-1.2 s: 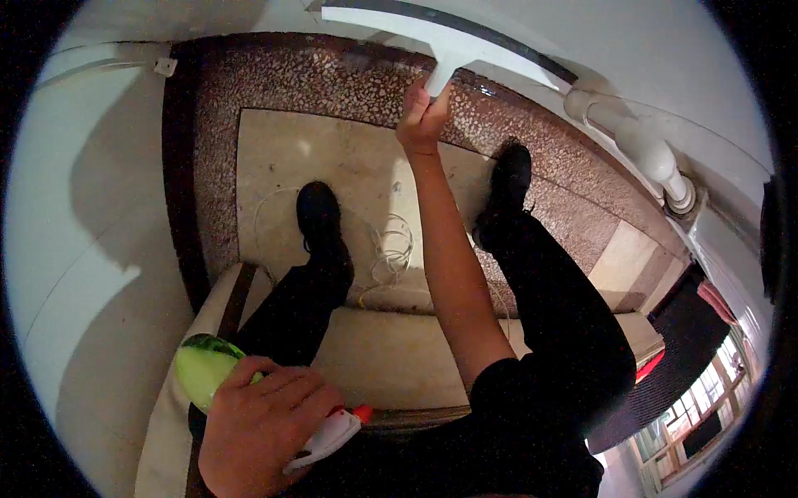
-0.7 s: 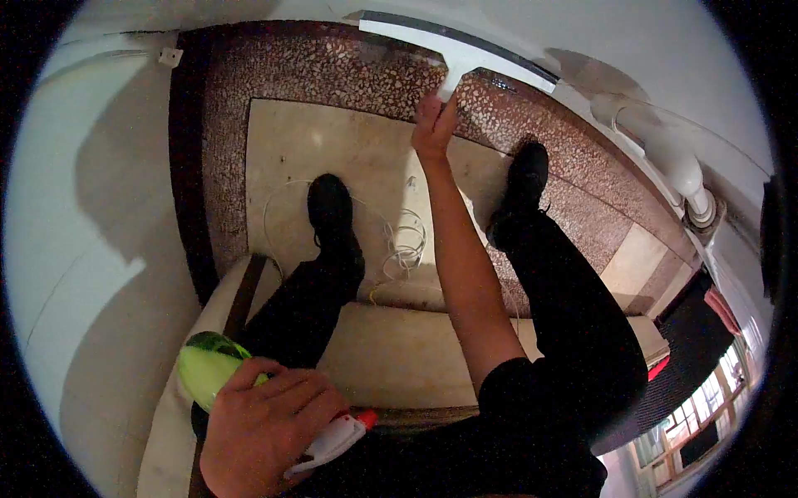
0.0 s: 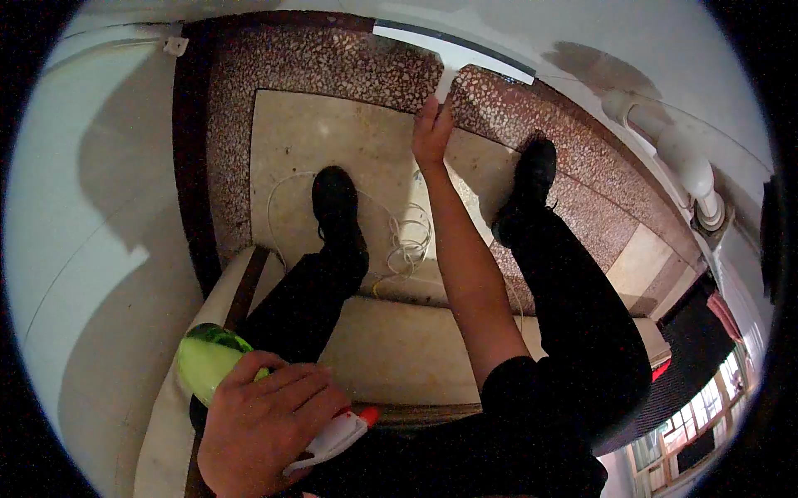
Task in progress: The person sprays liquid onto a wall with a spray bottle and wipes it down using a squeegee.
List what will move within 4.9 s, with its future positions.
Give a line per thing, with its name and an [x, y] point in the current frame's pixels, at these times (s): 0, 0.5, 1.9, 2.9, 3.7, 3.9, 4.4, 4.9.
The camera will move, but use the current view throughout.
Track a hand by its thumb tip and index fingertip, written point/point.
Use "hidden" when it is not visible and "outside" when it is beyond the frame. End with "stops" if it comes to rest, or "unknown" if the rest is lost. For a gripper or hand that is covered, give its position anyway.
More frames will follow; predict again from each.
white squeegee: [451, 66] [450, 68] [160, 55] [343, 53] [267, 34] [375, 42] [400, 75] [362, 33]
green spray bottle with white trigger head: [242, 383] [243, 382] [255, 397] [244, 361] [206, 366] [218, 370] [236, 370] [237, 361]
left hand: [337, 432]/[343, 392] [334, 435]/[345, 400] [328, 492]/[348, 475] [324, 458]/[340, 434] [285, 443]/[290, 427] [310, 456]/[320, 436] [357, 447]/[370, 426] [360, 433]/[376, 409]
right hand: [428, 98]/[432, 95] [428, 103]/[420, 114] [191, 80]/[212, 54] [370, 106]/[395, 87] [302, 68]/[323, 53] [402, 88]/[419, 70] [453, 128]/[471, 113] [390, 86]/[417, 79]

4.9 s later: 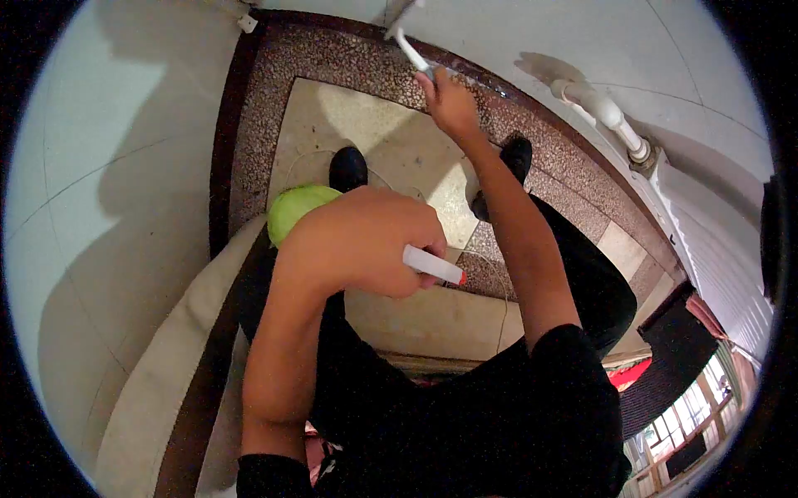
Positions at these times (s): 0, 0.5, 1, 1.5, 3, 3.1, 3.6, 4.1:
white squeegee: [403, 41] [463, 89] [515, 129] [483, 92] [344, 49] [374, 43] [484, 116] [499, 225]
green spray bottle with white trigger head: [318, 219] [327, 224] [328, 233] [313, 239] [304, 224] [302, 224] [327, 252] [411, 343]
left hand: [416, 276]/[426, 259] [420, 285]/[430, 268] [414, 293]/[431, 269] [402, 295]/[409, 272] [382, 278]/[398, 256] [380, 277]/[394, 254] [415, 273]/[423, 261] [441, 324]/[445, 290]
right hand: [418, 79]/[434, 78] [461, 125]/[459, 134] [504, 132]/[484, 131] [465, 79]/[455, 77] [365, 77]/[384, 70] [393, 74]/[409, 64] [490, 161]/[500, 161] [489, 272]/[498, 263]

